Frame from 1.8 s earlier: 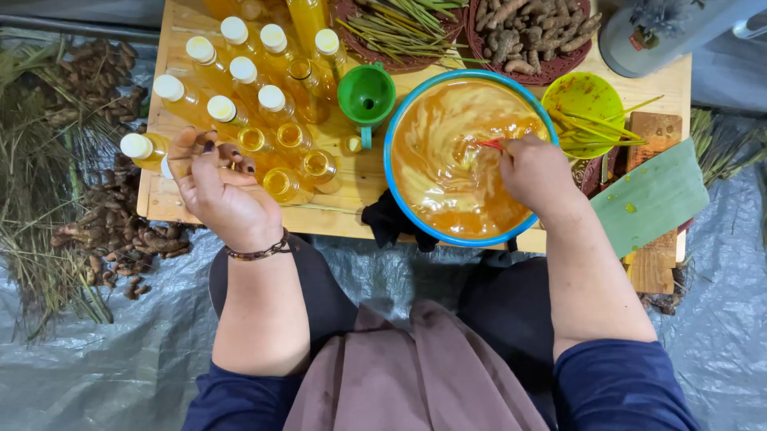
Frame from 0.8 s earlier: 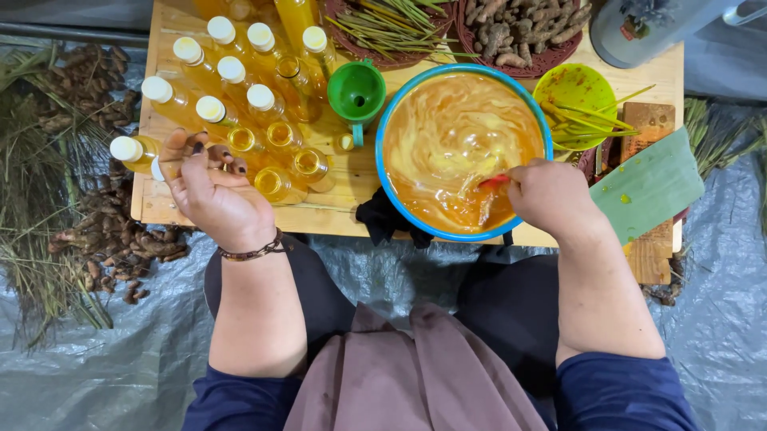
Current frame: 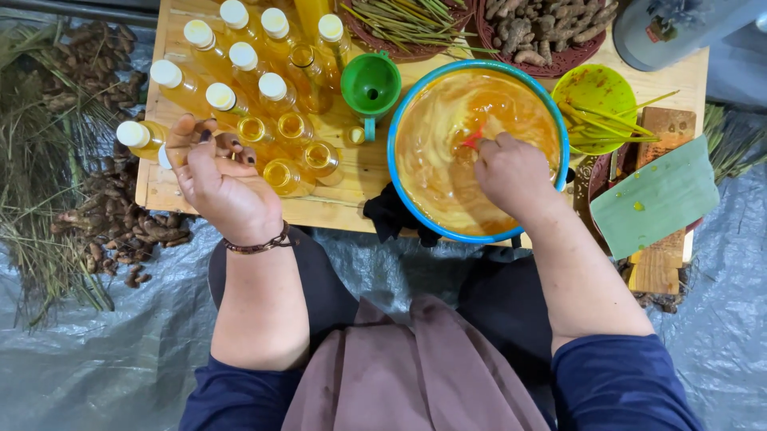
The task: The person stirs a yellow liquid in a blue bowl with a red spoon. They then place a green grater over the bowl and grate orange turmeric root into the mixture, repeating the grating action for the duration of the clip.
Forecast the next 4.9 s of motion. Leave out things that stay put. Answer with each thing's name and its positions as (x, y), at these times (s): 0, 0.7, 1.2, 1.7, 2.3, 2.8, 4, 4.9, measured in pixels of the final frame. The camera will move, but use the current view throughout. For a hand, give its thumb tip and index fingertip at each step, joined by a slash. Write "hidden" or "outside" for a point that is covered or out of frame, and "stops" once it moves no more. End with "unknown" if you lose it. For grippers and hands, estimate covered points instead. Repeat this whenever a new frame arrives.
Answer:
red plastic scoop: (472, 140) (499, 190) (493, 137) (464, 169) (508, 159) (479, 141) (482, 133) (466, 144)
left hand: (209, 137)/(189, 126) (208, 140)/(191, 128) (212, 137)/(192, 127) (213, 137)/(193, 126) (212, 140)/(194, 130) (215, 139)/(196, 127) (218, 141)/(200, 127) (222, 142)/(206, 127)
right hand: (482, 158)/(485, 155) (516, 190)/(520, 191) (510, 149)/(510, 142) (479, 178)/(478, 174) (524, 167)/(525, 163) (489, 158)/(486, 148) (532, 163)/(522, 155) (495, 164)/(490, 157)

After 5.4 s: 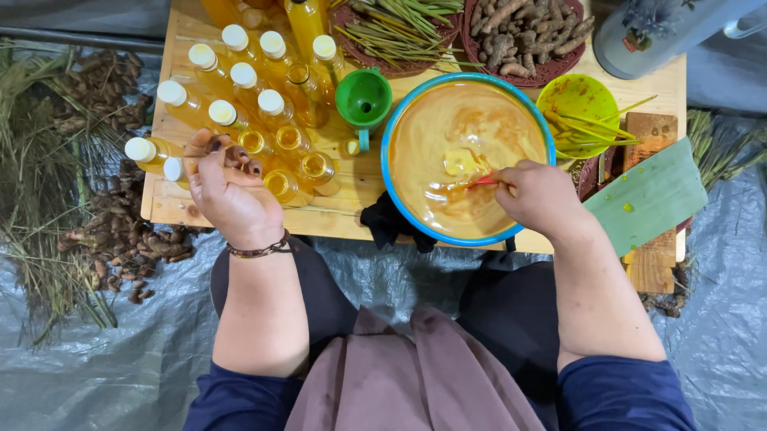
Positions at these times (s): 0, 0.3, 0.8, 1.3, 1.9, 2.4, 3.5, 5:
red plastic scoop: (478, 181) (493, 155) (446, 164) (486, 191) (476, 143) (449, 177) (463, 143) (462, 144)
right hand: (498, 185)/(498, 180) (508, 162)/(507, 157) (460, 175)/(459, 168) (505, 195)/(504, 192) (490, 151)/(490, 145) (461, 186)/(461, 184) (472, 157)/(472, 149) (472, 163)/(471, 153)

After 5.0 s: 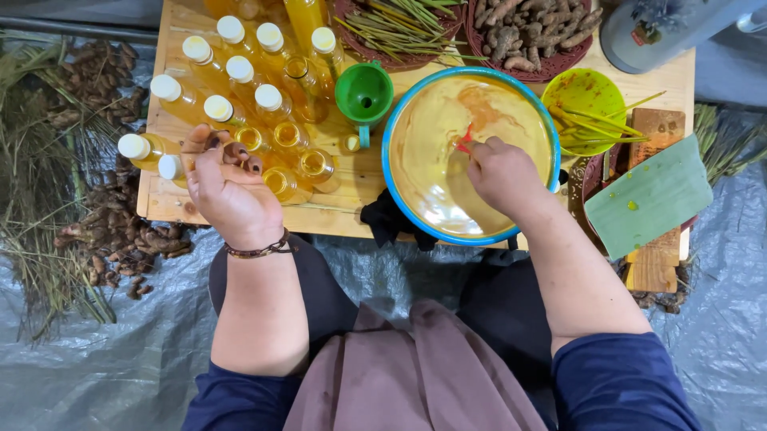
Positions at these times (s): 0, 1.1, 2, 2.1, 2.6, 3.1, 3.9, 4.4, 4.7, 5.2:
red plastic scoop: (464, 141) (490, 145) (486, 191) (496, 178) (470, 141) (455, 158) (475, 122) (485, 119) (556, 80) (572, 100)
right hand: (474, 160)/(473, 151) (505, 155)/(505, 147) (505, 190)/(504, 189) (517, 180)/(516, 174) (481, 157)/(479, 147) (490, 171)/(485, 165) (512, 168)/(508, 167) (521, 164)/(512, 162) (593, 130)/(597, 117) (598, 138)/(594, 127)

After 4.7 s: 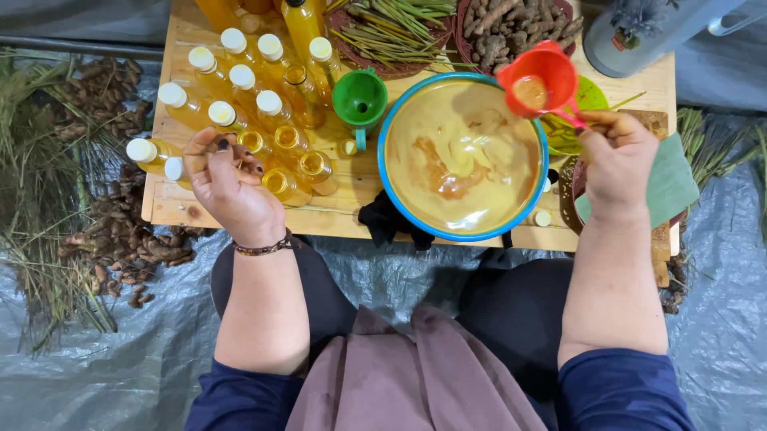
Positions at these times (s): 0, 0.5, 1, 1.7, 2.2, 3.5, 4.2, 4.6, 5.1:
red plastic scoop: (541, 81) (559, 102) stops
green funnel: (360, 97) (360, 97) (360, 97) (360, 92) (644, 11) (647, 69) stops
teal plastic mug: (361, 127) (361, 127) (361, 127) (352, 124) (594, 41) (616, 86) stops
green rectangular leaf sheet: (659, 189) (659, 189) (659, 189) (659, 189) (659, 189) (659, 189) (652, 197) (739, 199) (492, 148)
wooden grater board: (650, 199) (650, 199) (650, 199) (650, 199) (650, 199) (650, 199) (642, 206) (744, 190) (508, 134)
left hand: (222, 145)/(214, 137) (219, 147)/(212, 137) (227, 143)/(214, 133) (234, 142)/(223, 132) (247, 145)/(240, 135) (307, 149)/(301, 138) (335, 157)/(331, 145) (372, 171)/(371, 162) (463, 242)/(458, 201)
right hand: (578, 128)/(581, 115) (586, 138)/(581, 128) (402, 144)/(396, 127) (362, 120)/(360, 111) (645, 35)/(647, 21) (708, 130)/(721, 121) (659, 228)/(663, 242) (757, 238)/(742, 258) (517, 185)/(513, 195)

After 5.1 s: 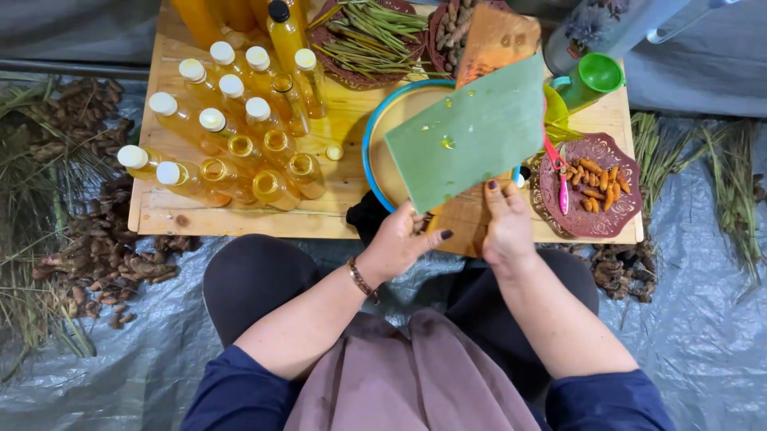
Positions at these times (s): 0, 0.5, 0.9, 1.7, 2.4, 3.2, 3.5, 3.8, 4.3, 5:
green rectangular leaf sheet: (467, 132) (427, 118) (427, 133) (434, 142) (422, 131) (427, 109) (426, 122) (431, 126) (425, 126) (425, 131)
wooden grater board: (482, 132) (443, 129) (432, 147) (432, 157) (424, 144) (432, 128) (420, 133) stops
left hand: (448, 234)/(441, 197) (401, 200)/(395, 175) (383, 200)/(386, 173) (385, 198)/(384, 178) (358, 154)/(356, 159) (404, 170)/(401, 174) (399, 198)/(397, 199) (406, 186)/(406, 163) (414, 200)/(409, 175) (407, 196)/(409, 175)
right hand: (494, 180)/(491, 189) (531, 163)/(509, 158) (663, 179)/(556, 161) (562, 156)/(531, 188) (445, 191)/(448, 161) (469, 125)/(462, 117) (463, 138)/(457, 135) (463, 151)/(459, 148) (419, 173)/(416, 141) (409, 170)/(402, 136)

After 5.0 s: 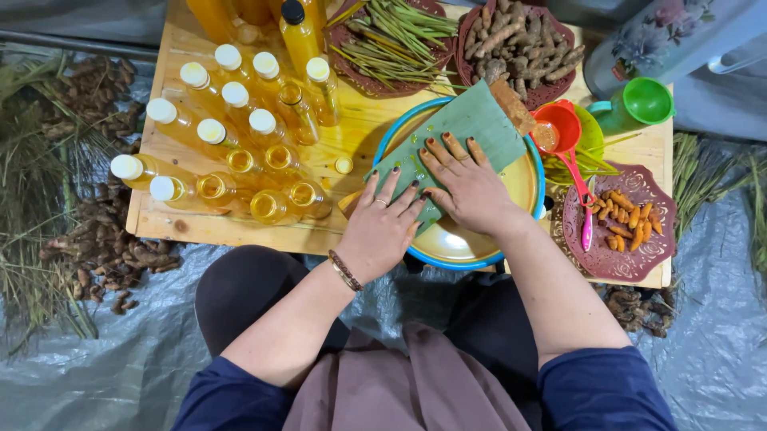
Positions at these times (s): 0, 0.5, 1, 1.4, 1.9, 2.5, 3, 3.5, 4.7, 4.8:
peeled turmeric piece: hidden hidden hidden hidden hidden (622, 195) (698, 187) (409, 186) (427, 170) (427, 170)
left hand: (420, 221)/(424, 197) (422, 220)/(425, 197) (421, 225)/(424, 195) (508, 299)/(514, 242) (484, 298)/(501, 264) (410, 227)/(407, 192) (409, 225)/(405, 191) (411, 231)/(399, 189) (408, 221)/(400, 188) (407, 222)/(400, 188)
right hand: (425, 192)/(421, 153) (441, 170)/(441, 135) (453, 167)/(463, 125) (554, 208)/(431, 182) (606, 201)/(518, 153) (620, 200)/(634, 190) (677, 182)/(687, 178) (408, 197)/(409, 188) (430, 171)/(427, 164) (429, 176)/(426, 167)

